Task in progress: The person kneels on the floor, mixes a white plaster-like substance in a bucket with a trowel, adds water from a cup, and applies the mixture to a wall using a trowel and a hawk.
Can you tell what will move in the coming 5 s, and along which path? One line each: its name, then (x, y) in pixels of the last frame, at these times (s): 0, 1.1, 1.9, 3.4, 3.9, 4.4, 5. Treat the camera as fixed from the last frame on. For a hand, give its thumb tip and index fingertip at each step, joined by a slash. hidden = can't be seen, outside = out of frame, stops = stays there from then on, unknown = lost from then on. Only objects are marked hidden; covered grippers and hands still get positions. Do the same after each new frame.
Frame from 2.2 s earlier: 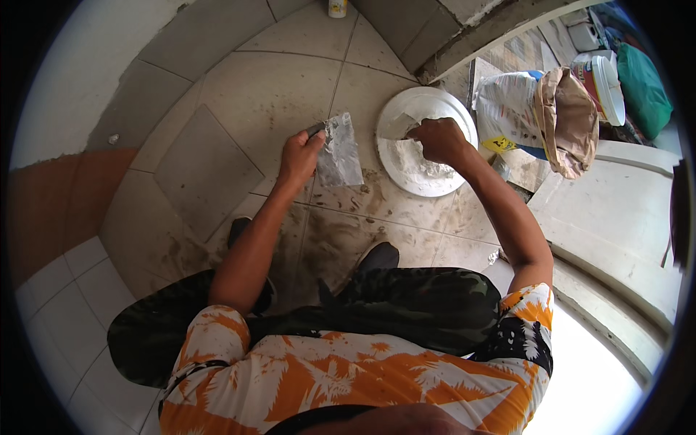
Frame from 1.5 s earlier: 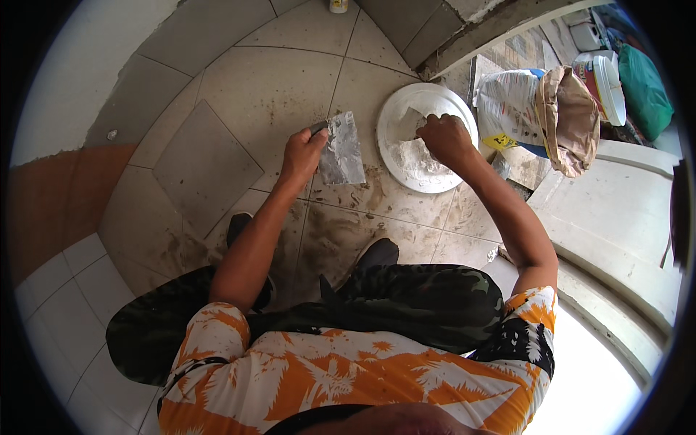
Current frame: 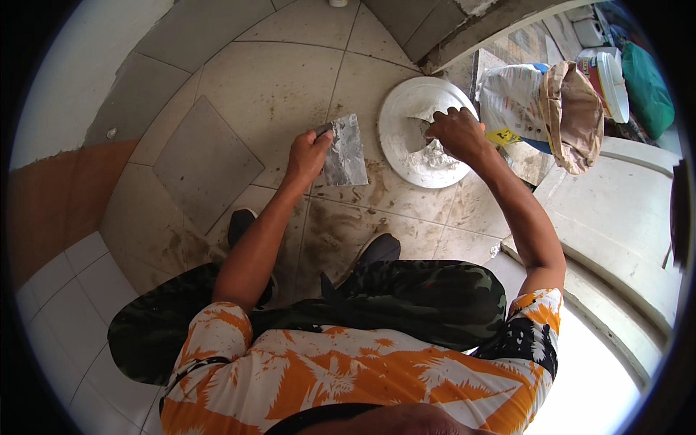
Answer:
wide rectangular metal scraper: (343, 150) (344, 151) (346, 154) (344, 152) (347, 148) (349, 150) (360, 138)
putty knife with dark handle: (420, 133) (407, 134) (406, 129) (419, 163) (417, 153) (411, 139) (436, 106)
left hand: (331, 133)/(328, 147) (334, 134)/(328, 151) (335, 137)/(331, 152) (333, 134)/(328, 152) (335, 132)/(328, 149) (336, 132)/(335, 143) (347, 122)/(342, 134)
right hand: (441, 136)/(429, 137) (425, 149)/(425, 148) (428, 142)/(422, 139) (438, 164)/(428, 155) (430, 152)/(433, 151) (425, 133)/(427, 132) (457, 112)/(459, 113)

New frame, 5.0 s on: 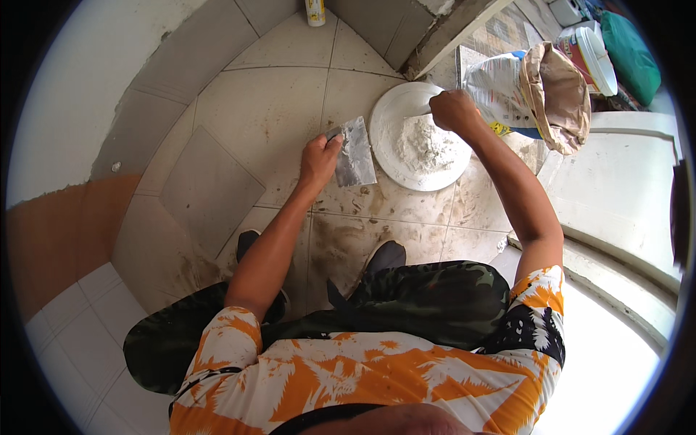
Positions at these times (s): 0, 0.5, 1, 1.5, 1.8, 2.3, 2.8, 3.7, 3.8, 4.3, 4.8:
wide rectangular metal scraper: (352, 151) (441, 129) (406, 128) (371, 105) (390, 106) (394, 102) stops
putty knife with dark handle: (423, 111) (444, 150) (456, 161) (453, 157) (445, 166) (446, 165) (455, 164) (453, 161) (440, 162) (435, 162) (482, 175)
white and yellow plastic tube: (315, 10) (315, 10) (315, 10) (315, 10) (315, 10) (315, 10) (315, 10) (315, 10) (315, 10) (315, 10) outside
left hand: (339, 138)/(335, 150) (439, 141)/(431, 144) (383, 120)/(387, 127) (371, 86)/(360, 80) (386, 89)/(380, 76) (350, 157)/(351, 154) (410, 130)/(415, 130) (420, 117)/(415, 102) (423, 117)/(414, 101) (358, 43)/(326, 33) outside
right hand: (444, 113)/(446, 114) (450, 161)/(440, 154) (461, 181)/(455, 172) (457, 175)/(449, 176) (452, 184)/(443, 184) (452, 185)/(441, 184) (456, 184)/(448, 183) (450, 185)/(447, 180) (444, 188)/(447, 177) (442, 189)/(437, 180) (474, 198)/(481, 191)

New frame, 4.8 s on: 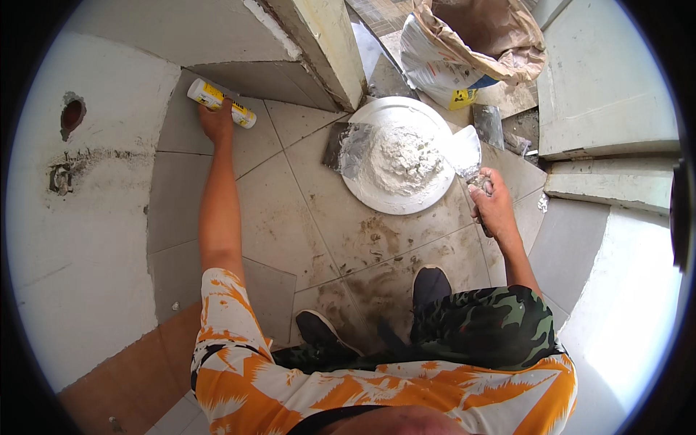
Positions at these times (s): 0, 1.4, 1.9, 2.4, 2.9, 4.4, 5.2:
putty knife with dark handle: (467, 158) (456, 176) (451, 176) (446, 175) (431, 163) (385, 126) (401, 154)
white and yellow plastic tube: (222, 104) (362, 176) (361, 175) (357, 177) (317, 181) (294, 223) (301, 229)
left hand: (232, 98)/(217, 101) (361, 191)/(356, 160) (358, 188)/(359, 159) (356, 188)/(357, 156) (333, 195)/(312, 167) (313, 230)/(291, 215) (321, 235)/(295, 217)
right hand: (471, 188)/(477, 174) (480, 184)/(469, 180) (475, 182)/(464, 174) (463, 178)/(461, 180) (445, 162)/(453, 164) (406, 124)/(403, 120) (414, 138)/(413, 139)

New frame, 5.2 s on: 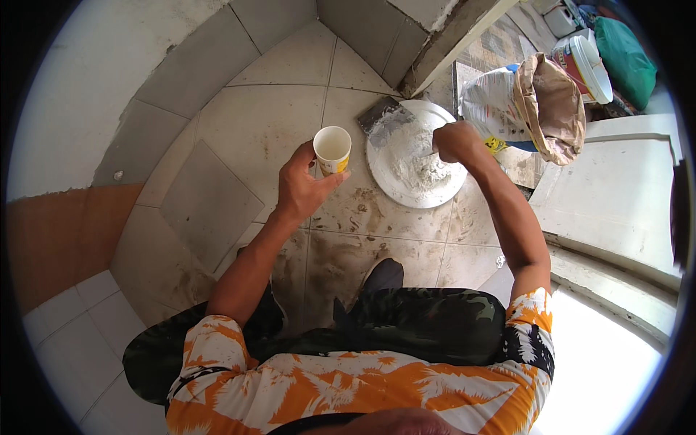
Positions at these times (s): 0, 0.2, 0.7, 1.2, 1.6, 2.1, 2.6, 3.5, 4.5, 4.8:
putty knife with dark handle: (428, 152) (428, 151) (425, 114) (440, 119) (427, 124) (425, 146) (416, 148) (411, 187) (432, 159) (440, 163)
white and yellow plastic tube: (333, 154) (339, 151) (347, 148) (346, 153) (346, 152) (353, 149) (349, 148) (355, 147) stops
left hand: (345, 171)/(333, 141) (349, 172)/(337, 139) (356, 172)/(341, 140) (355, 176)/(339, 141) (356, 177)/(341, 142) (362, 175)/(349, 140) (358, 174)/(343, 137) (363, 173)/(348, 136) stops
right hand: (448, 147)/(446, 148) (448, 150)/(446, 150) (447, 124)/(444, 123) (454, 120)/(452, 119) (447, 132)/(446, 131) (447, 148)/(446, 147) (434, 150)/(437, 150) (433, 181)/(435, 181) (451, 151)/(452, 149) (460, 159)/(463, 159)

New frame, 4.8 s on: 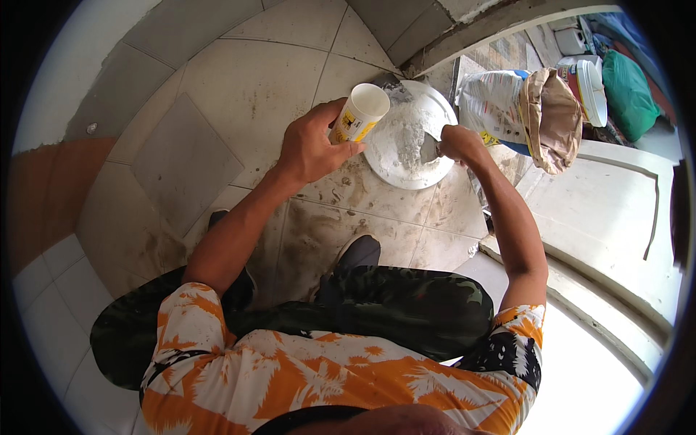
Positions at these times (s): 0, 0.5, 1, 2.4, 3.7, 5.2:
putty knife with dark handle: (431, 148) (444, 128) (433, 110) (438, 150) (443, 123) (440, 122)
white and yellow plastic tube: (358, 117) (351, 117) (356, 122) (364, 123) (373, 136) (364, 134)
left hand: (361, 145)/(351, 105) (359, 146)/(349, 105) (360, 150)/(351, 108) (364, 152)/(358, 111) (372, 161)/(370, 123) (364, 160)/(361, 113)
right hand: (452, 148)/(454, 148) (464, 123)/(464, 124) (440, 103)/(441, 103) (452, 154)/(458, 153) (448, 110)/(449, 110) (457, 116)/(457, 115)

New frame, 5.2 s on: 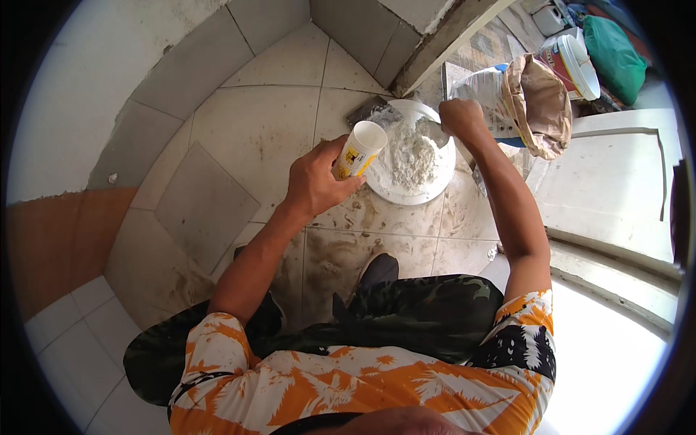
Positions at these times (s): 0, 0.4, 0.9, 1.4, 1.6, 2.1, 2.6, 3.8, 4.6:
wide rectangular metal scraper: (374, 112) (374, 112) (374, 112) (374, 112) (374, 112) (374, 112) (374, 112) (376, 117) (409, 141)
putty knife with dark handle: (434, 132) (416, 143) (403, 140) (426, 154) (431, 153) (431, 150) (422, 147) stops
white and yellow plastic tube: (357, 156) (359, 175) (360, 172) (363, 186) (372, 177) (372, 177) (338, 106) (310, 7) (310, 7)
left hand: (362, 180)/(352, 137) (368, 185)/(363, 150) (367, 181)/(357, 142) (372, 189)/(367, 150) (377, 182)/(377, 151) (378, 179)/(378, 149) (345, 117)/(333, 91) (366, 118)/(356, 105) (400, 153)/(395, 150)
right hand: (448, 122)/(449, 121) (433, 141)/(432, 141) (424, 140)/(424, 139) (447, 149)/(445, 149) (451, 149)/(450, 150) (449, 154)/(448, 155) (442, 152)/(442, 153) (437, 152)/(437, 152) (429, 172)/(423, 162)

